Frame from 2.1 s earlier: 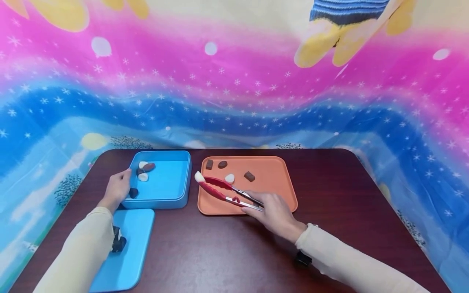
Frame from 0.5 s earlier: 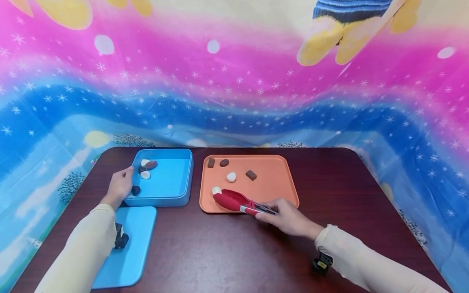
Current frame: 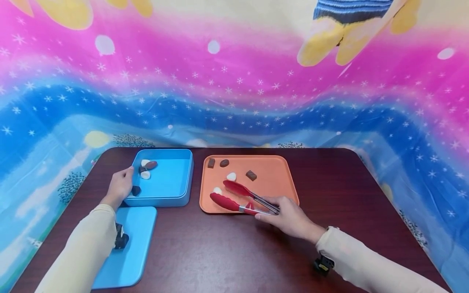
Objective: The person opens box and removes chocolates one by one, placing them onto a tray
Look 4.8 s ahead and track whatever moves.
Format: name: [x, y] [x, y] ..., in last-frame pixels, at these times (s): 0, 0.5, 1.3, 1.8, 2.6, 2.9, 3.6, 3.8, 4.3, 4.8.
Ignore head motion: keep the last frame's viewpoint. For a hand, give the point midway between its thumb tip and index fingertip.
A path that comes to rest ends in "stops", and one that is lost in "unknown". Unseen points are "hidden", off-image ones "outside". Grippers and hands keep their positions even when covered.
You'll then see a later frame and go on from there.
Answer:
red-tipped metal tongs: [248, 202] [240, 202] [220, 193] [209, 188] [191, 187] [184, 185] [171, 183] [171, 185] [167, 187] [164, 187]
right hand: [258, 207] [252, 205] [232, 198] [221, 196] [205, 199] [196, 192] [181, 185] [178, 187] [174, 188] [170, 188]

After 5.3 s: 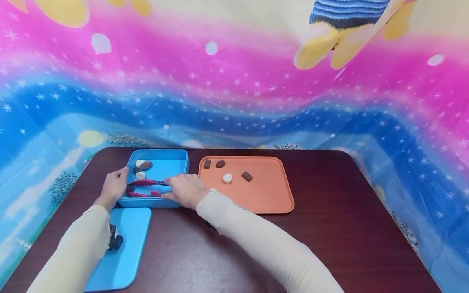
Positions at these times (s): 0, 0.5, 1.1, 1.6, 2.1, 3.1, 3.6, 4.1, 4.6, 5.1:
red-tipped metal tongs: [157, 189] [161, 186] [174, 186] [179, 186] [190, 186] [227, 190] [247, 189] [264, 188] [272, 197] [264, 207]
dark faceted chocolate: [130, 188] [135, 182] [146, 177] [150, 174] [162, 172] [198, 171] [219, 171] [239, 169] [246, 177] [236, 191]
right hand: [163, 191] [168, 190] [180, 189] [188, 190] [202, 191] [239, 196] [260, 197] [278, 196] [286, 203] [278, 211]

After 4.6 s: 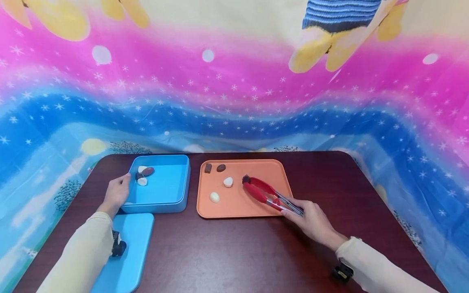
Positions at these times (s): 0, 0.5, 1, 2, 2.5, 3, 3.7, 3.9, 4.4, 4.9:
red-tipped metal tongs: [273, 199] [265, 209] [264, 205] [239, 195] [227, 187] [207, 188] [183, 181] [178, 181] [171, 184] [167, 184]
dark faceted chocolate: [246, 180] [236, 194] stops
right hand: [286, 205] [279, 213] [277, 212] [251, 201] [238, 194] [218, 193] [194, 188] [188, 185] [179, 186] [174, 187]

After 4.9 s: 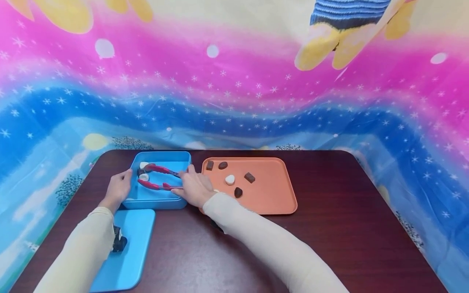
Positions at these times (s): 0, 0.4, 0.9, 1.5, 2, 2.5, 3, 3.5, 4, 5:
red-tipped metal tongs: [169, 181] [167, 182] [166, 182] [169, 179] [185, 179] [196, 185] [219, 186] [244, 180] [266, 177] [262, 172]
white round chocolate: [144, 177] [144, 177] [141, 177] [144, 170] [156, 167] [167, 172] [189, 173] [215, 165] [239, 163] [245, 163]
right hand: [176, 184] [174, 185] [173, 185] [176, 184] [194, 185] [208, 190] [231, 191] [256, 186] [277, 183] [272, 180]

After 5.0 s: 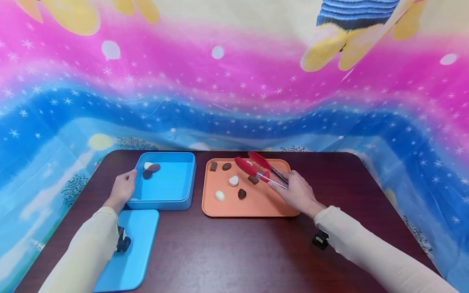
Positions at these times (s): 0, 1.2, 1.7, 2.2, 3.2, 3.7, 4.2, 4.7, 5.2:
red-tipped metal tongs: [266, 173] [213, 179] [200, 177] [193, 174] [180, 173] [176, 175] stops
right hand: [276, 182] [223, 187] [209, 181] [201, 178] [185, 175] [183, 176] [184, 180] stops

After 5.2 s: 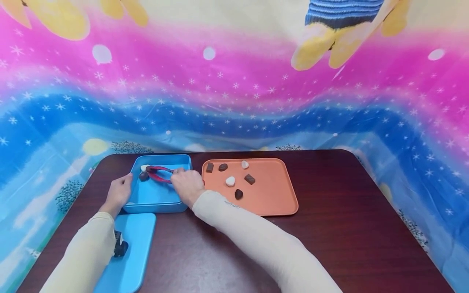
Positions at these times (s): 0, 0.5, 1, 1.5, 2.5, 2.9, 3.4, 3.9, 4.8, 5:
red-tipped metal tongs: [171, 177] [172, 177] [175, 180] [180, 182] [206, 192] [219, 194] [233, 197] [253, 201] [281, 198] [286, 194]
brown oval chocolate: [149, 169] [147, 169] [149, 171] [153, 172] [178, 178] [189, 177] [203, 179] [222, 181] [253, 175] [259, 174]
right hand: [179, 184] [178, 183] [184, 186] [193, 190] [221, 200] [231, 201] [246, 203] [263, 208] [292, 205] [296, 202]

